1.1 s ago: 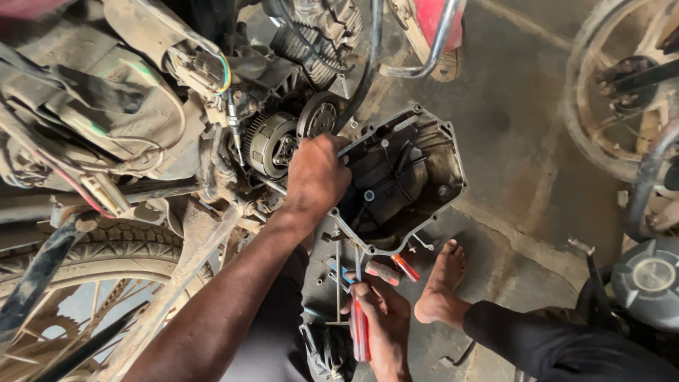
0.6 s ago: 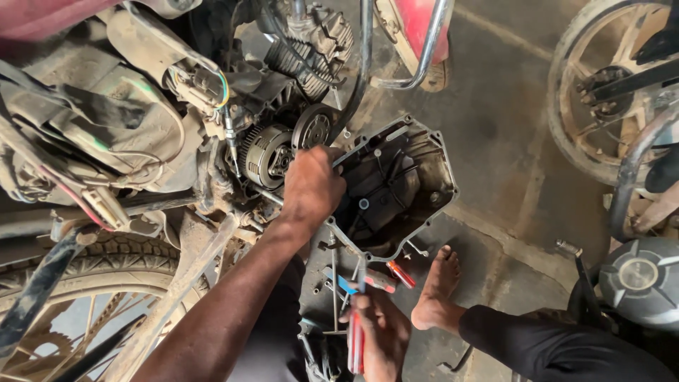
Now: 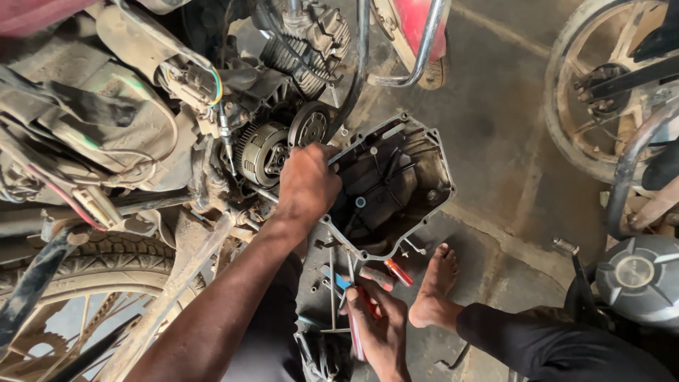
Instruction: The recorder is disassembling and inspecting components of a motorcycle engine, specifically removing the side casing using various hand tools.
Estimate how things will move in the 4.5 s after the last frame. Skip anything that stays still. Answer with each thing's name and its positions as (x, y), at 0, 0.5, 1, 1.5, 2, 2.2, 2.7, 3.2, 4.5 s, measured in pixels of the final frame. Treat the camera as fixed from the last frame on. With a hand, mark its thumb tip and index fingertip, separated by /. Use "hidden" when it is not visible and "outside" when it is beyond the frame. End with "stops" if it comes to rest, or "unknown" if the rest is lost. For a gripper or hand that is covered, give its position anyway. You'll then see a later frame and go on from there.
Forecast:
long red-handled screwdriver: (354, 308) (354, 294) stops
right hand: (352, 296)/(349, 284) (350, 299)/(355, 279) (338, 291)/(352, 276) stops

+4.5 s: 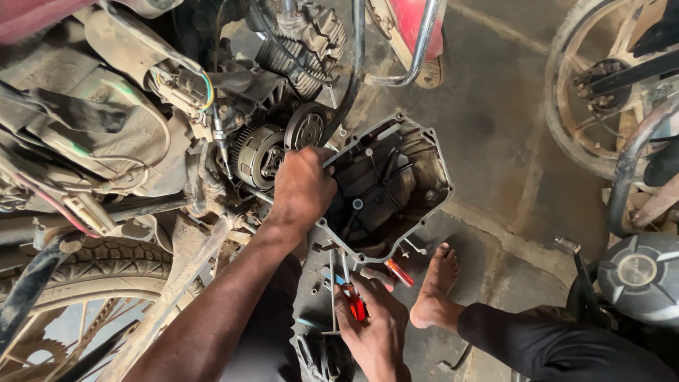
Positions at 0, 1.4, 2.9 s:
metal engine side casing: (382, 189) (380, 171) (372, 174)
long red-handled screwdriver: (349, 296) (379, 304) (394, 298)
left hand: (325, 175)/(335, 154) (330, 173)/(321, 171) (326, 179)/(302, 158)
right hand: (338, 294)/(351, 274) (382, 275)/(374, 270) (393, 274)/(387, 268)

